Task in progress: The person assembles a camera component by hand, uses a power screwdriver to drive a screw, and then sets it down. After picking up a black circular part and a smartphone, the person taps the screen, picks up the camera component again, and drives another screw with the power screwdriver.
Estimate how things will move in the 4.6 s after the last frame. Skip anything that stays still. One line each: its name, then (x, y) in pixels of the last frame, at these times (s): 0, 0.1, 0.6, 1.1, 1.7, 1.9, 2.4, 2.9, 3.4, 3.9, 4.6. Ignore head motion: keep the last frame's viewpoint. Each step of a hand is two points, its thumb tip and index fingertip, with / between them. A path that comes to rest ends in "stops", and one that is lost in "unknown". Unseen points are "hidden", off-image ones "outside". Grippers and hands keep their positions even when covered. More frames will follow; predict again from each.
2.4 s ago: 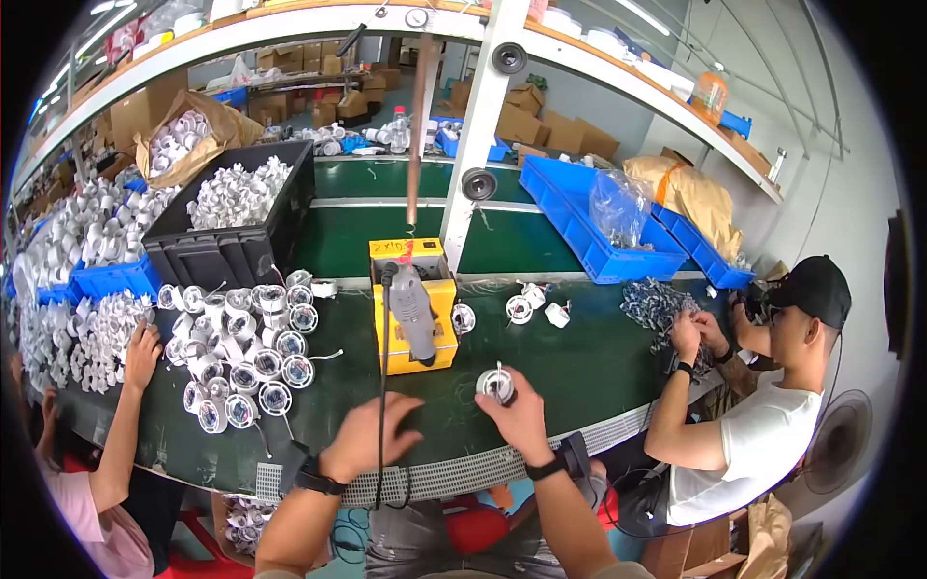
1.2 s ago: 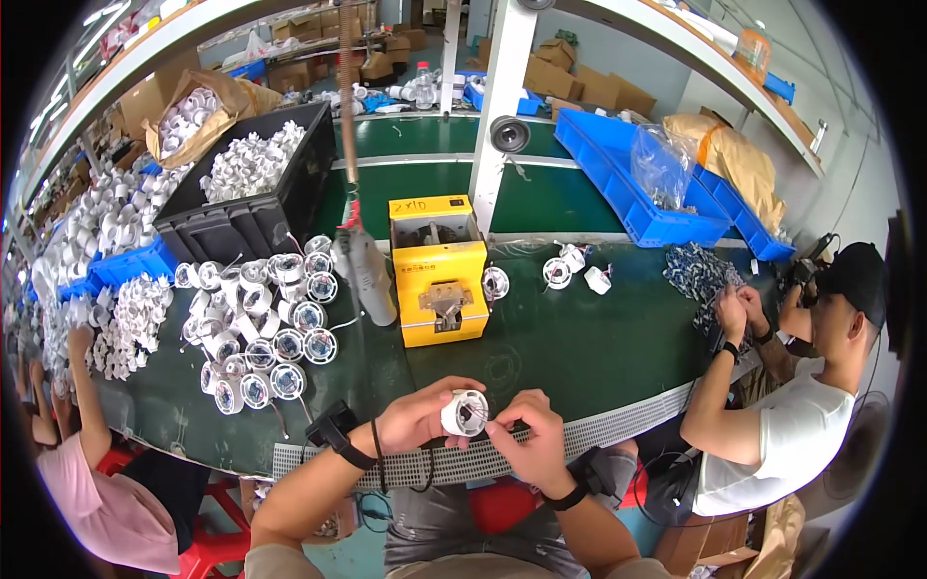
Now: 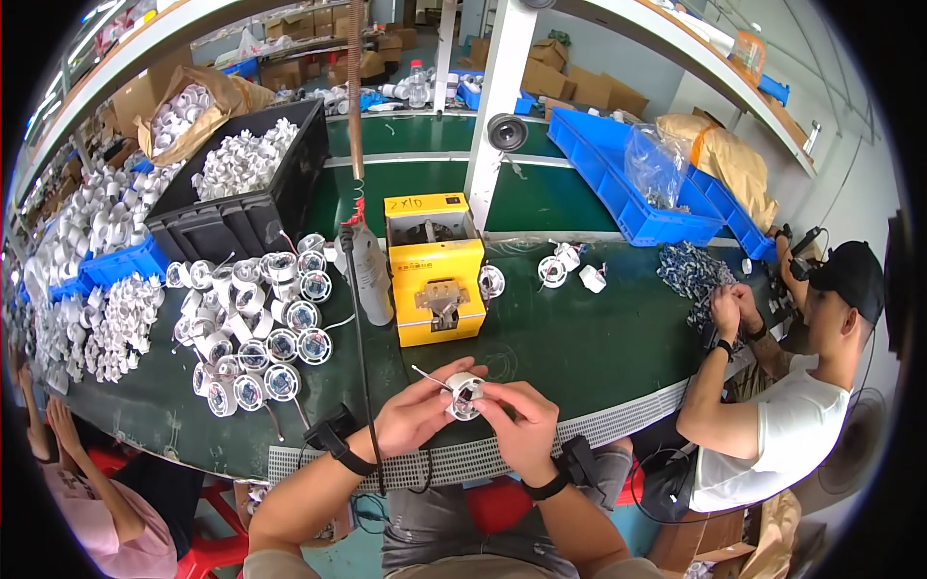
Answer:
gray power screwdriver: (369, 275) (369, 275) (369, 275) (369, 275) (515, 242) (511, 243) (508, 264) (494, 303) (489, 306) (473, 312) (362, 287)
white round camera component: (463, 395) (465, 398) (468, 398) (452, 395) (443, 383) (443, 382) (440, 379) (442, 381) (442, 380) (390, 363) (329, 304)
white round camera component: (491, 281) (491, 281) (491, 281) (491, 281) hidden hidden hidden hidden hidden hidden (480, 408)
left hand: (450, 395)/(471, 360) (453, 397)/(474, 362) (458, 402)/(479, 363) (457, 395)/(459, 370) (442, 379)/(443, 361) (441, 379)/(443, 362) (440, 377)/(444, 360) (439, 376)/(447, 362) (440, 377)/(446, 363) (376, 358)/(355, 330) (471, 381)/(485, 384)
right hand: (482, 402)/(483, 387) (479, 401)/(484, 388) (479, 401)/(483, 394) (448, 354)/(466, 314) (487, 244)/(509, 224) (488, 244)/(511, 223) (478, 275)/(500, 248) (465, 319)/(486, 287) (463, 321)/(484, 291) (504, 318)/(486, 284) (499, 400)/(491, 376)

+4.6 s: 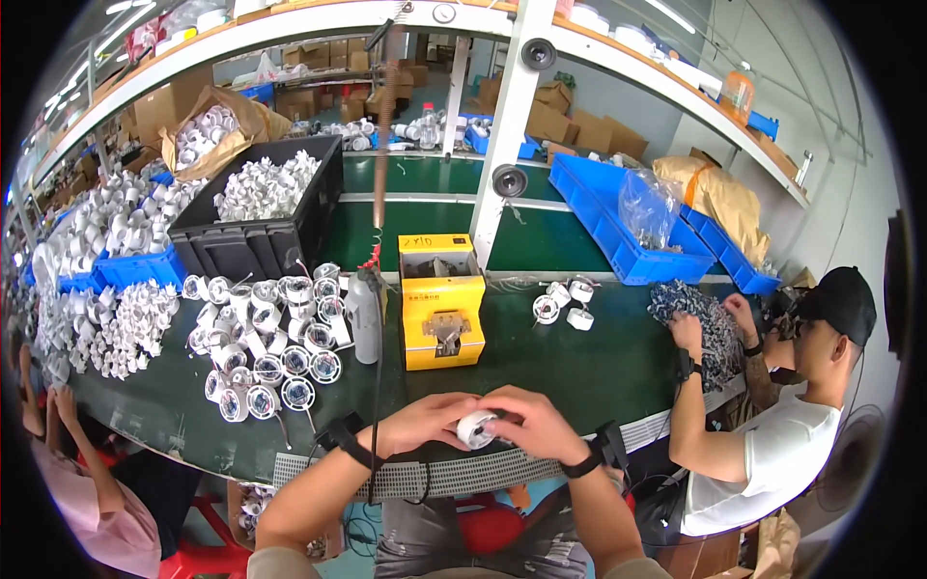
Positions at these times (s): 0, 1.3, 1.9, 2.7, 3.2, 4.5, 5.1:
gray power screwdriver: (364, 316) (364, 316) (364, 316) (449, 299) (508, 275) (489, 314) (489, 323)
white round camera component: (477, 428) (465, 416) (463, 411) (440, 402) (451, 400) (438, 392) (438, 389)
left hand: (469, 403)/(482, 408) (455, 403)/(473, 398) (456, 408)/(478, 385) (449, 394)/(455, 384) (452, 397)/(455, 386) (440, 388)/(445, 378) (442, 384)/(449, 375)
right hand: (494, 422)/(488, 400) (496, 420)/(502, 405) (473, 424)/(476, 407) (420, 331)/(454, 289) (485, 284)/(509, 261) (461, 335)/(477, 307) (454, 347)/(464, 320)

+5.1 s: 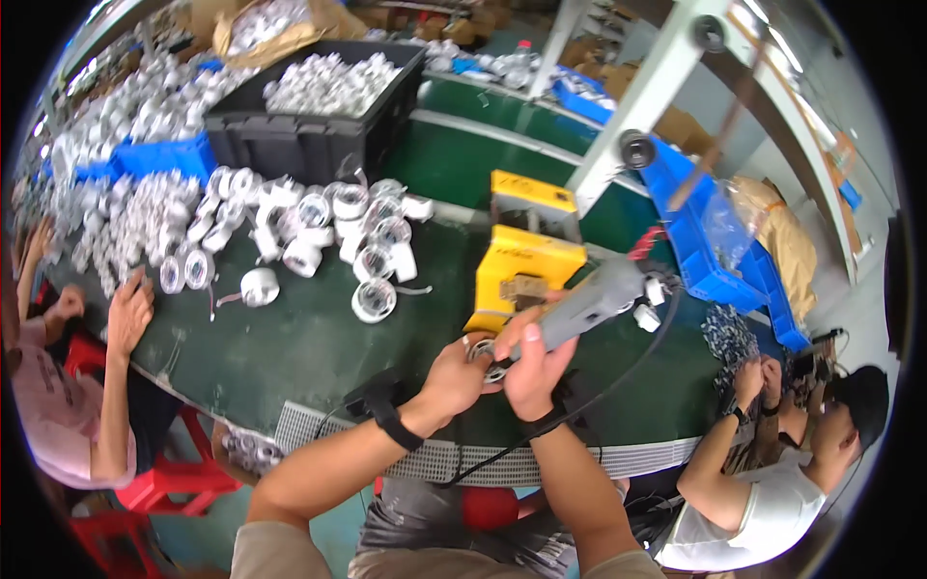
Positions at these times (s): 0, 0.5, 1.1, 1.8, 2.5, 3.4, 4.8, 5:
gray power screwdriver: (582, 307) (435, 255) (435, 255) (435, 255) (435, 255) (435, 255) (514, 250) (610, 258)
white round camera component: (485, 359) (347, 290) (356, 306) stops
white round camera component: hidden (620, 294) (533, 404) (534, 418) (521, 403) (516, 402) hidden (482, 368)
left hand: (488, 353)/(495, 342) (366, 287)/(350, 282) (510, 420)/(536, 386) (496, 433)/(529, 405) (495, 383)/(515, 380) (488, 389)/(513, 382) (507, 369)/(506, 356) (485, 367)/(482, 351)
right hand: (528, 322)/(542, 291) (596, 287)/(618, 281) (547, 396)/(547, 370) (554, 409)/(538, 407) (516, 425)/(520, 423) (515, 410)/(511, 392) (480, 289)/(518, 236) (569, 259)/(589, 221)

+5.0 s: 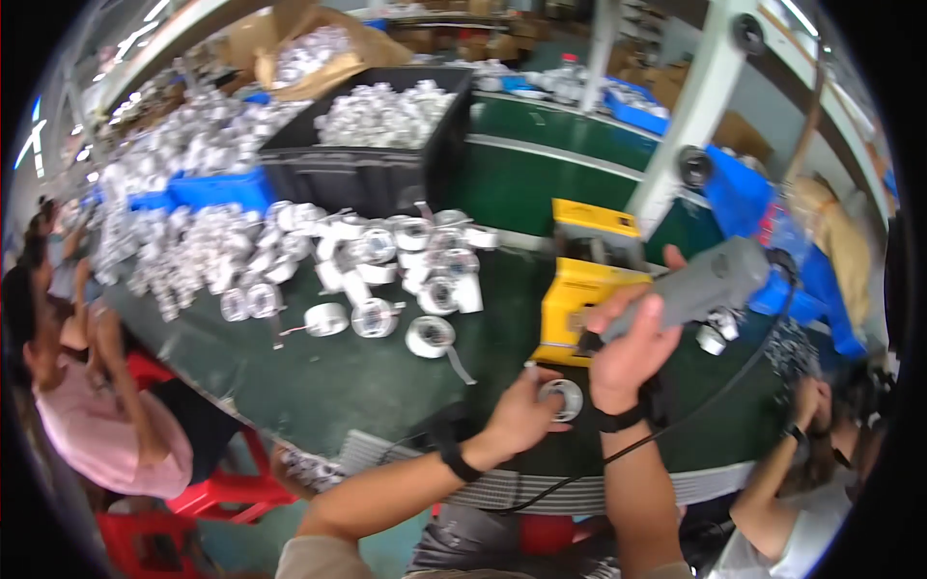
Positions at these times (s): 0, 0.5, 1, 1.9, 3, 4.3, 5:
gray power screwdriver: (688, 292) (701, 296) (692, 293) (672, 354) (563, 291) stops
white round camera component: (561, 400) (563, 402) (564, 400) (563, 399) (445, 333) (448, 340) (448, 340)
white round camera component: (711, 340) (711, 340) (711, 340) hidden (703, 322) (577, 438) (570, 426)
left hand: (563, 396)/(561, 380) (566, 401)/(568, 384) (565, 397)/(566, 383) (566, 396)/(567, 381) (463, 333)/(452, 300) (568, 469)/(610, 424) (574, 406)/(593, 404)
right hand: (650, 295)/(668, 253) (667, 292)/(672, 267) (658, 292)/(661, 274) (639, 360)/(642, 329) (686, 323)/(706, 306) (610, 446)/(612, 436) (591, 448)/(603, 449)

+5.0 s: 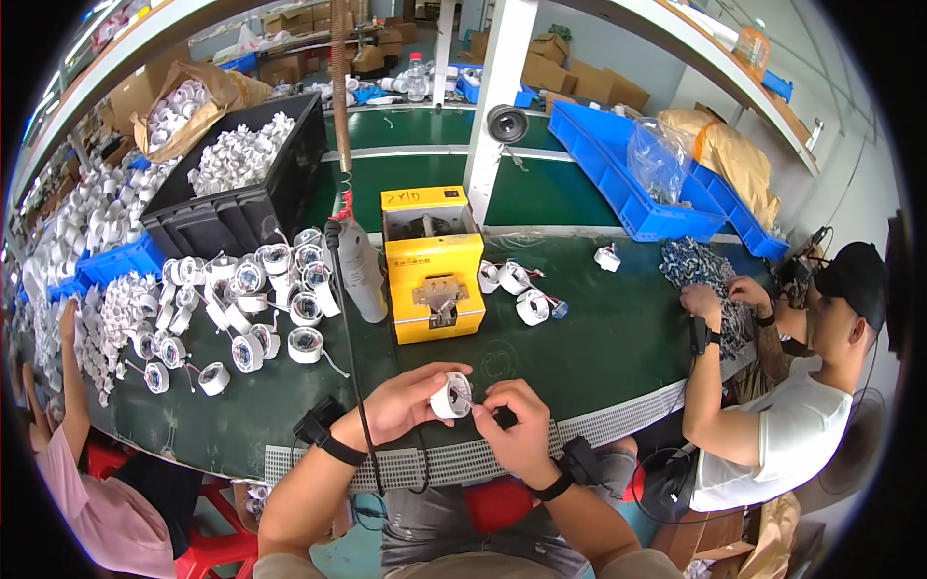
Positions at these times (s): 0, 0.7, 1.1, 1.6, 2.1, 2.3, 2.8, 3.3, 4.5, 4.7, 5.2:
gray power screwdriver: (361, 271) (361, 271) (361, 271) (361, 271) hidden hidden hidden hidden (538, 226) (493, 227) (476, 220)
white round camera component: (450, 395) (453, 388) (465, 395) (458, 392) hidden hidden hidden hidden (434, 360) (431, 369) (433, 371)
left hand: (441, 375)/(468, 369) (441, 372)/(464, 360) (457, 398)/(476, 363) (453, 418)/(460, 356) (471, 383)/(482, 355) (512, 393)/(527, 367) (570, 420)/(592, 401) (533, 389)/(554, 367) (431, 357)/(440, 343) (430, 365)/(436, 349) (431, 369)/(437, 353)
right hand: (478, 411)/(490, 409) (490, 409)/(494, 390) (476, 405)/(474, 390) (462, 397)/(471, 374) (424, 370)/(429, 362) (439, 356)/(444, 353) (480, 337)/(496, 326) (384, 279)/(429, 242) (502, 241)/(502, 228) (482, 243)/(482, 230) (471, 240)/(472, 229)

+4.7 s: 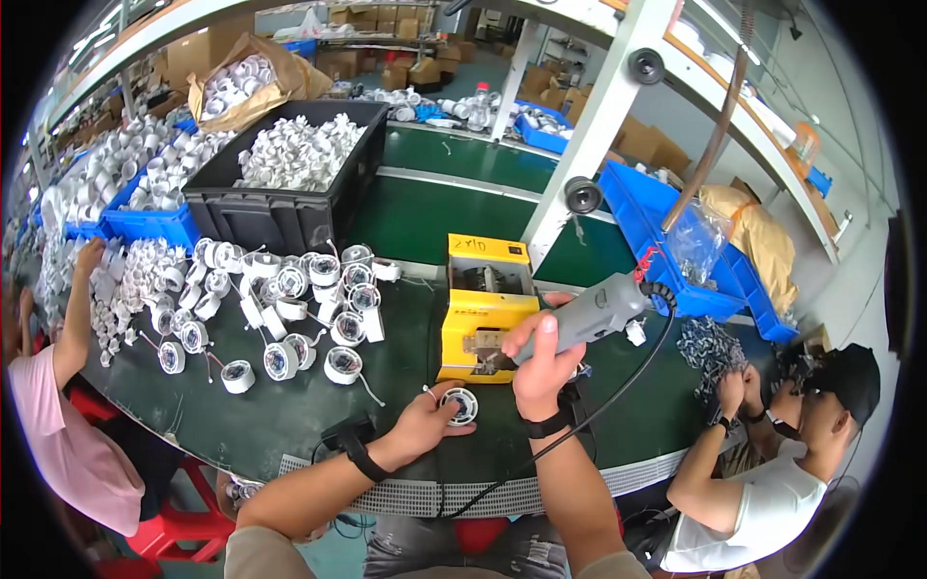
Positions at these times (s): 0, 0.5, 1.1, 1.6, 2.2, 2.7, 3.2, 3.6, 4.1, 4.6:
gray power screwdriver: (582, 317) (570, 309) (572, 354) (547, 361) (541, 360) (447, 352) hidden hidden hidden hidden
white round camera component: (459, 407) (460, 410) (461, 409) (460, 410) (459, 410) (417, 415) hidden hidden hidden hidden
white round camera component: (564, 367) (564, 367) (564, 367) (564, 367) (564, 367) (564, 367) (540, 349) hidden hidden hidden
left hand: (459, 404)/(466, 389) (460, 408)/(467, 392) (460, 406)/(468, 392) (461, 405)/(469, 394) (460, 403)/(467, 392) (423, 405)/(431, 391) (333, 360)/(331, 359) (422, 399)/(423, 390) (456, 428)/(461, 415) (492, 442)/(502, 427)
right hand: (550, 313)/(547, 297) (540, 307)/(537, 293) (528, 363)/(531, 338) (505, 374)/(509, 348) (499, 372)/(502, 347) (446, 390)/(460, 340) (534, 335)/(557, 324) (502, 385)/(525, 364) (486, 445)/(508, 404) (480, 434)/(481, 421)

